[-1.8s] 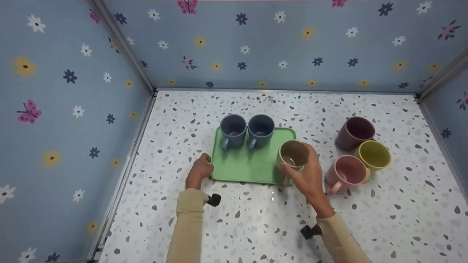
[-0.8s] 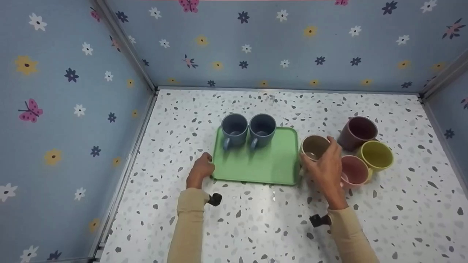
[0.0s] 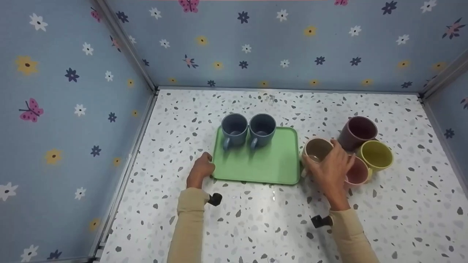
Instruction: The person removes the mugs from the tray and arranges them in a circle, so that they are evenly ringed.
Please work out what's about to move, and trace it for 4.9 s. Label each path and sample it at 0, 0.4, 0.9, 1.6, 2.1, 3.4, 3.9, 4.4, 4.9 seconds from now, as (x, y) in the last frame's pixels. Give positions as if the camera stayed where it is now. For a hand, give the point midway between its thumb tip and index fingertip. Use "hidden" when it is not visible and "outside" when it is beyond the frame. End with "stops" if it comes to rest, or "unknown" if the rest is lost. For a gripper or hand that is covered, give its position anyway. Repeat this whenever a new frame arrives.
blue mug: (262, 129) (262, 129) (262, 129) (262, 129) (262, 129) (262, 129) (262, 129) (273, 128) (292, 125)
right hand: (314, 144) (315, 145) (316, 147) (312, 143) (288, 126) (254, 117) (254, 120) (266, 117) (288, 112)

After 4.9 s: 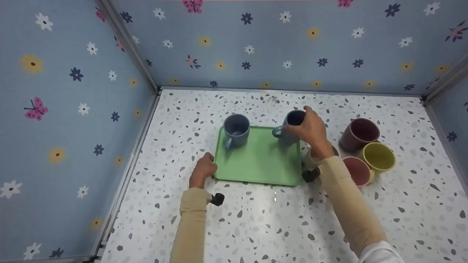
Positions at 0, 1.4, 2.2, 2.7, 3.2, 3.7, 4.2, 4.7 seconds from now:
blue mug: (294, 126) (320, 131) stops
right hand: (290, 113) (315, 120) (317, 118) (316, 119) (314, 115) (277, 107) (243, 119) (231, 122)

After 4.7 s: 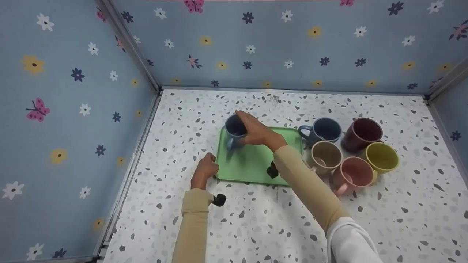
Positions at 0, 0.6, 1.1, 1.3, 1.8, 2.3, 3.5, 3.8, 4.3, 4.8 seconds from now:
blue mug: (237, 130) (239, 130) (253, 119) (268, 110) (309, 102) (331, 106) (338, 116) (338, 116) (340, 116) (342, 117)
right hand: (233, 122) (231, 122) (246, 107) (261, 96) (306, 86) (329, 91) (332, 107) (333, 107) (334, 109) (337, 109)

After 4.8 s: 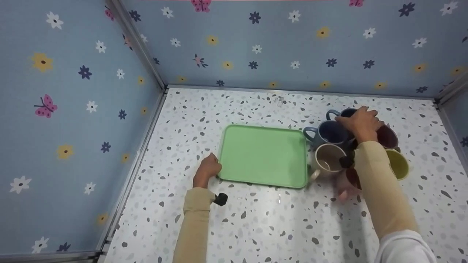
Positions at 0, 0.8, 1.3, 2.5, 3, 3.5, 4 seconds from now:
maroon mug: (384, 137) (384, 137) (371, 140) stops
right hand: (343, 112) (351, 108) (361, 109) (376, 124) (373, 124) (371, 125) (374, 121)

